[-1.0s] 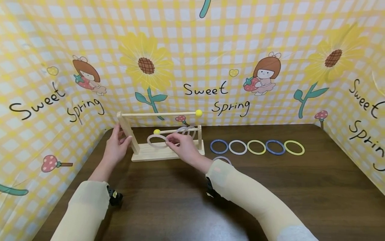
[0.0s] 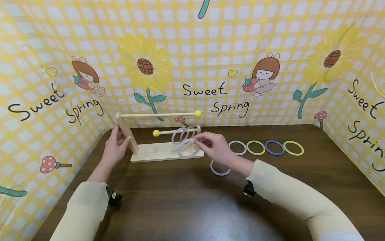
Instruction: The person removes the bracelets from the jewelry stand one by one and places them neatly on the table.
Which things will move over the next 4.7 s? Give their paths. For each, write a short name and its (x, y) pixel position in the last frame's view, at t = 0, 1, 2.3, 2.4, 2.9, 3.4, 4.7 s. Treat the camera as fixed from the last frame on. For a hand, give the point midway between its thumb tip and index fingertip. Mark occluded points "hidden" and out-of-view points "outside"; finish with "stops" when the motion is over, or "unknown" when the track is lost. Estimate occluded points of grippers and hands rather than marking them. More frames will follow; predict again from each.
pale pink bangle: (189, 148) (233, 153) (242, 162) (242, 162) (241, 165) stops
right hand: (189, 141) (230, 144) (235, 153) (235, 153) (234, 157) (233, 157) (180, 145)

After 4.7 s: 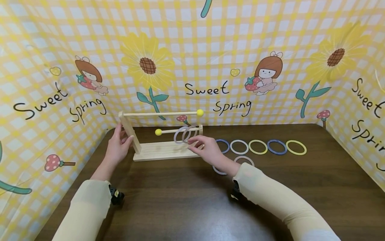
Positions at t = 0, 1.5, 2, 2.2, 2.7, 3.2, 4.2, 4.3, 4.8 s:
lavender bangle: (182, 135) (175, 136) (170, 136) (167, 135) (159, 136) (166, 138) (218, 141) (222, 141) (245, 144)
right hand: (182, 144) (166, 144) (166, 140) (162, 139) (158, 140) (168, 139) (217, 134) (221, 133) (243, 136)

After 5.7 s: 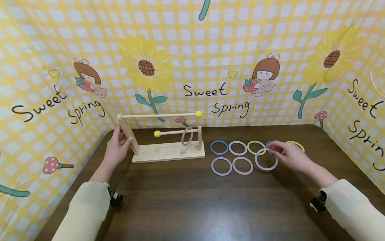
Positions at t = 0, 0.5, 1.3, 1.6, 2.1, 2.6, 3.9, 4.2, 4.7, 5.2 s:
dusty brownish-pink bangle: (187, 136) (187, 136) (187, 136) (187, 136) (187, 136) (187, 136) (187, 136) (186, 136) (184, 136) (176, 136)
right hand: (261, 150) (258, 153) (255, 156) (255, 156) (255, 155) (243, 149) (180, 143) (176, 143) (176, 142) (170, 140)

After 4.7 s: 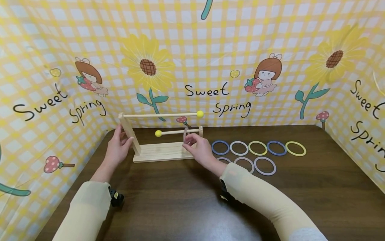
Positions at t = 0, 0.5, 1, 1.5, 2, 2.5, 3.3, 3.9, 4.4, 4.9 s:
dusty brownish-pink bangle: (185, 136) (178, 136) (168, 136) (155, 137) (161, 139) (178, 141) (221, 142) (261, 145) (284, 154) (290, 163)
right hand: (178, 142) (172, 140) (163, 139) (153, 141) (160, 142) (179, 142) (221, 136) (263, 139) (281, 145) (285, 153)

